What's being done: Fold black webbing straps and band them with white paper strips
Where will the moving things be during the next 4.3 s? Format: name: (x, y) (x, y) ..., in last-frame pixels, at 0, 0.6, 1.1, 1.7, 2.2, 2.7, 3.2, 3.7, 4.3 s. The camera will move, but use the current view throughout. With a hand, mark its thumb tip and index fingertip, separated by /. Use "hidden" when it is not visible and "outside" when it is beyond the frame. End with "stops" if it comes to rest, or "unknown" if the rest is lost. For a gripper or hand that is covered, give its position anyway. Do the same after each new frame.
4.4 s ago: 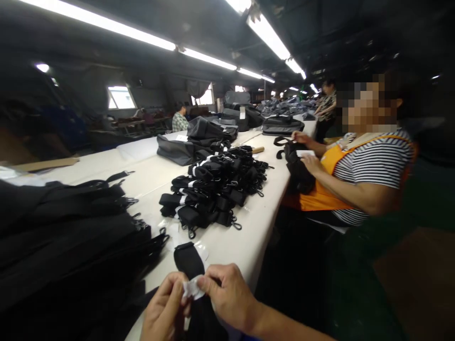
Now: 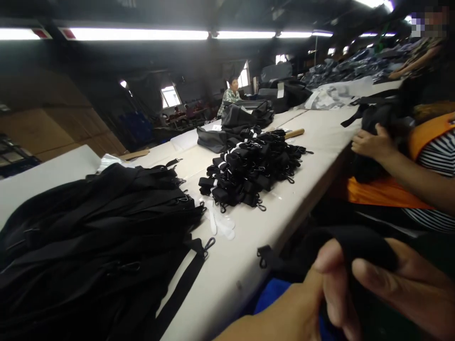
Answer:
black webbing strap with hooks: (348, 246) (260, 230) (229, 213) (230, 217) (223, 213) (286, 238) (288, 232) (274, 257) (286, 269)
left hand: (376, 318)/(346, 268) (260, 198)/(275, 192) (225, 187)/(224, 157) (233, 198)/(251, 195) (222, 184)/(235, 180) (280, 273)/(280, 263) (298, 250)/(279, 218) (284, 267)/(277, 274) (305, 329)/(313, 297)
right hand: (357, 270)/(316, 273) (275, 227)/(252, 212) (251, 229)/(234, 247) (256, 221)/(234, 233) (243, 258)/(233, 255) (298, 198)/(289, 195) (288, 204)/(279, 200) (274, 224)/(267, 224) (288, 228)/(285, 233)

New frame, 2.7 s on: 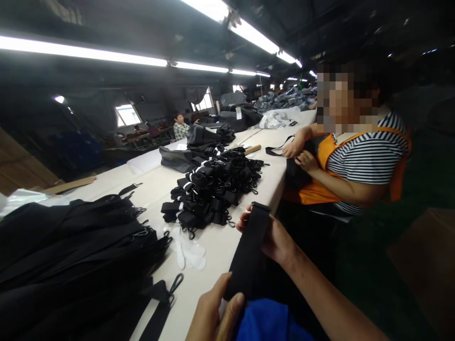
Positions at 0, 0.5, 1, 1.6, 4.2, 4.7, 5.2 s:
black webbing strap with hooks: (249, 254) (251, 247) (242, 277) (249, 289) hidden hidden (166, 267)
white paper strip: hidden hidden hidden hidden hidden (201, 219) (188, 256)
left hand: (247, 295)/(248, 283) (261, 264)/(243, 234) (251, 286)/(247, 297) outside/(278, 309) unknown
right hand: (255, 210)/(248, 209) (247, 219)/(240, 216) (239, 241)/(232, 243) (246, 244)/(245, 250) (190, 256)/(189, 249) (191, 232)/(192, 232) (166, 260)/(173, 262)

